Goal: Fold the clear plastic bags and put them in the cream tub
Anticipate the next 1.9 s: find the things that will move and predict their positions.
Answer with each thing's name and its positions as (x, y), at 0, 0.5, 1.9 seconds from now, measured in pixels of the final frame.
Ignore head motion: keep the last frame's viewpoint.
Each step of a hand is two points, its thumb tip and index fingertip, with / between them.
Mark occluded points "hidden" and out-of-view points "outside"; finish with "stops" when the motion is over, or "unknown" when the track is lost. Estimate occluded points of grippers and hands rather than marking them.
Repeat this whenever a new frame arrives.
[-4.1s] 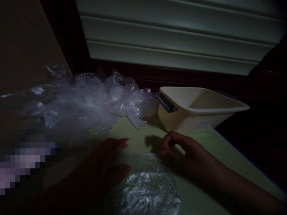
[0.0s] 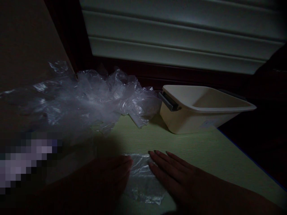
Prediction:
left hand: (118, 185)/(135, 175) (125, 164)/(133, 156) (122, 173)/(132, 165)
right hand: (163, 207)/(147, 167) (165, 167)/(156, 152) (168, 164)/(162, 166)

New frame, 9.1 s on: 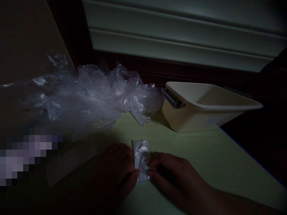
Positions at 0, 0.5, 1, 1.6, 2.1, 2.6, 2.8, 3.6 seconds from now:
clear plastic bag: (142, 160) (142, 161) (142, 160) (143, 161) (144, 165) (148, 170) (149, 170) (142, 172)
left hand: (134, 168)/(136, 175) (139, 171)/(140, 168) (137, 166)/(141, 170) (121, 176)/(143, 163) (122, 169)/(139, 166) (131, 171)/(137, 165) (133, 167)/(136, 168) (130, 168)/(144, 165)
right hand: (151, 172)/(146, 175) (148, 174)/(138, 177) (151, 175)/(142, 170) (153, 178)/(141, 166) (150, 190)/(142, 172) (153, 181)/(140, 180) (152, 177)/(142, 182) (153, 171)/(139, 168)

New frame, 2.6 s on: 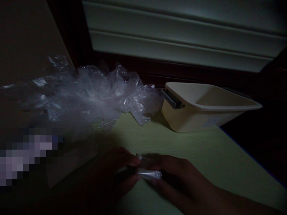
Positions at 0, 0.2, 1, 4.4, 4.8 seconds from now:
clear plastic bag: (148, 171) (149, 171) (142, 172) (150, 175) (149, 174)
left hand: (131, 172)/(136, 166) (132, 168)/(136, 169) (130, 169)/(144, 165) (136, 177)/(138, 165) (137, 167)/(132, 179)
right hand: (153, 182)/(139, 180) (151, 178)/(142, 182) (153, 172)/(138, 169) (150, 171)/(154, 176) (152, 169)/(154, 171)

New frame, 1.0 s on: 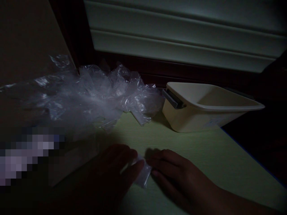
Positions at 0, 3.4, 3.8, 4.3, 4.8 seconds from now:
clear plastic bag: (143, 172) (151, 174) (150, 173) (160, 153) (229, 88)
left hand: (131, 168)/(145, 165) (137, 176)/(139, 164) (138, 167)/(133, 179) (135, 165)/(137, 172) (171, 136)/(169, 140)
right hand: (154, 171)/(139, 169) (151, 171)/(156, 176) (153, 169)/(155, 171) (168, 145)/(166, 151) (245, 81)/(234, 88)

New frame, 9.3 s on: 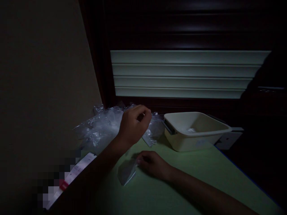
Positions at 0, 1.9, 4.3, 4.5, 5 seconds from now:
clear plastic bag: (128, 171) (145, 170) (151, 176) (153, 180) (153, 187)
left hand: (149, 112)/(150, 120) (148, 190)/(143, 160) (135, 156)/(138, 170) (139, 160)/(140, 163) (147, 180)/(141, 184)
right hand: (137, 162)/(136, 165) (162, 150)/(167, 168) (161, 154)/(162, 162) (162, 152)/(166, 165) (161, 157)/(165, 172)

